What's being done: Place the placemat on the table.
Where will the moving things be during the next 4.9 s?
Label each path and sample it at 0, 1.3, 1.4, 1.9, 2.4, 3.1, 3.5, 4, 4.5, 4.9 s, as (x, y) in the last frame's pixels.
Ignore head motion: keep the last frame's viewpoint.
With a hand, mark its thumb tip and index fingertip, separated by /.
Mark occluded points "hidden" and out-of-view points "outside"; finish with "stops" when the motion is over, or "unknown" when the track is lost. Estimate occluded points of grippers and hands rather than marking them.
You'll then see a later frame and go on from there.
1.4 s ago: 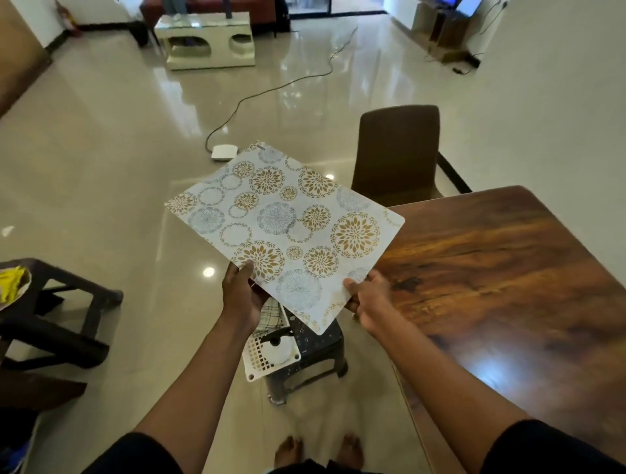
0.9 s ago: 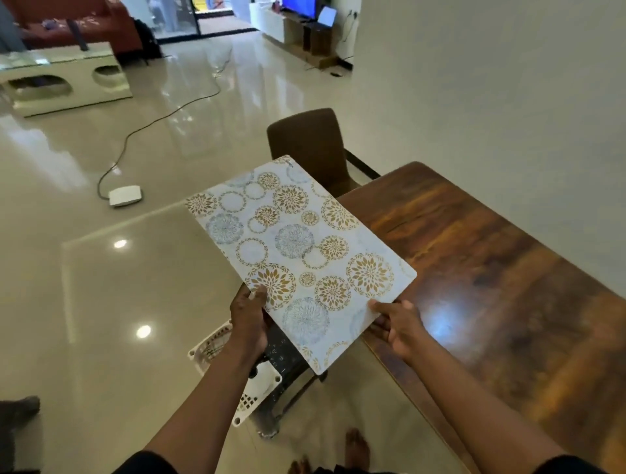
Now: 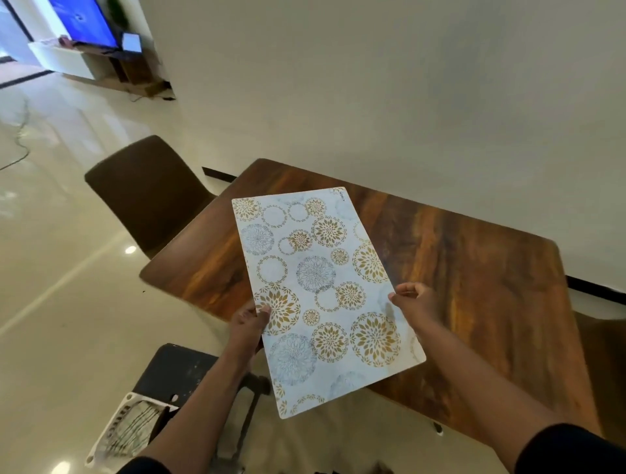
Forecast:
white placemat with gold and grey floral circles: (321, 288) (450, 289) (454, 289) (471, 288) (537, 324) (525, 330) (519, 331) (516, 329) stops
white placemat with gold and grey floral circles: hidden (391, 263) (391, 260) (399, 258) (399, 269) (453, 289) (460, 295) (454, 299) stops
left hand: (267, 310)/(275, 306) (390, 279)/(393, 272) (388, 275)/(394, 269) (376, 253)/(384, 249) (359, 247)/(367, 242) (413, 270)/(416, 265) (423, 278)/(422, 273) (417, 278)/(414, 273) (418, 278)/(416, 275) (413, 279)/(411, 275)
right hand: (389, 295)/(396, 290) (534, 311)/(538, 311) (537, 312)/(539, 306) (545, 324)/(545, 316) (624, 368)/(625, 357) (602, 361)/(599, 354) (588, 363)/(585, 353) (587, 362)/(585, 350) (583, 360)/(583, 349) (581, 359)/(579, 348)

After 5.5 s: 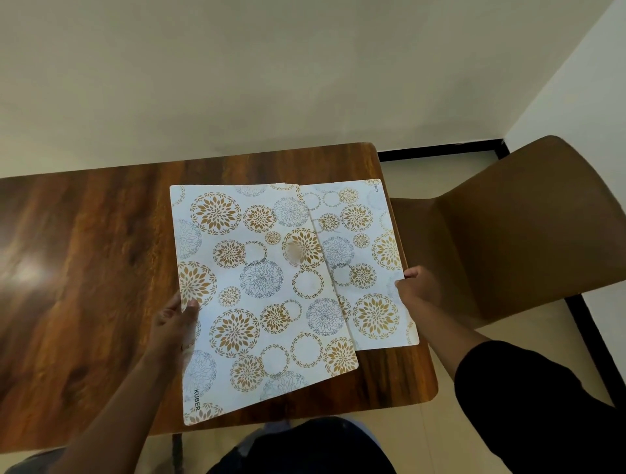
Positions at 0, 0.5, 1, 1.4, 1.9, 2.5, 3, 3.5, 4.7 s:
white placemat with gold and grey floral circles: (258, 291) (257, 294) (256, 296) (255, 294) (249, 301) (204, 312) (119, 315) (64, 311) outside
left hand: (196, 304)/(203, 289) (194, 309)/(200, 294) (194, 311)/(200, 296) (192, 310)/(196, 294) (186, 324)/(190, 308) (134, 329)/(142, 314) (27, 359)/(27, 342) outside outside
right hand: (400, 279)/(404, 276) (406, 279)/(406, 274) (407, 280)/(406, 275) (407, 280)/(407, 275) (385, 267)/(389, 263) (270, 295)/(265, 282) (193, 307)/(194, 287) (143, 300)/(127, 289) (41, 292)/(59, 275)

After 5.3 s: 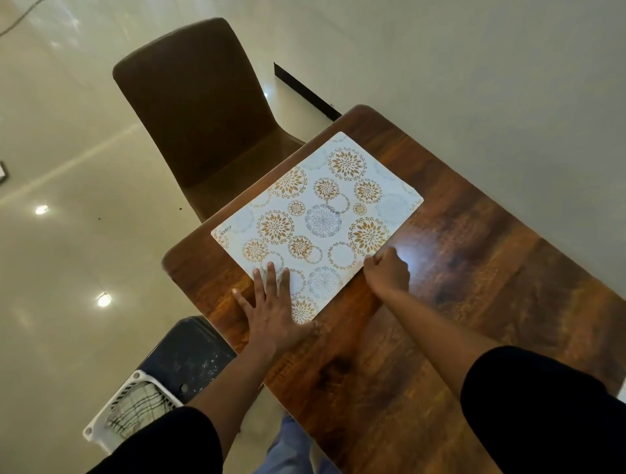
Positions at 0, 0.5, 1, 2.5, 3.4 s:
left hand: (324, 317)/(284, 267) (312, 316)/(264, 267) (309, 321)/(263, 269) (307, 317)/(269, 269) (306, 317)/(270, 269)
right hand: (370, 257)/(379, 259) (366, 255)/(380, 223) (365, 259)/(380, 222) (363, 260)/(380, 215) (364, 260)/(380, 214)

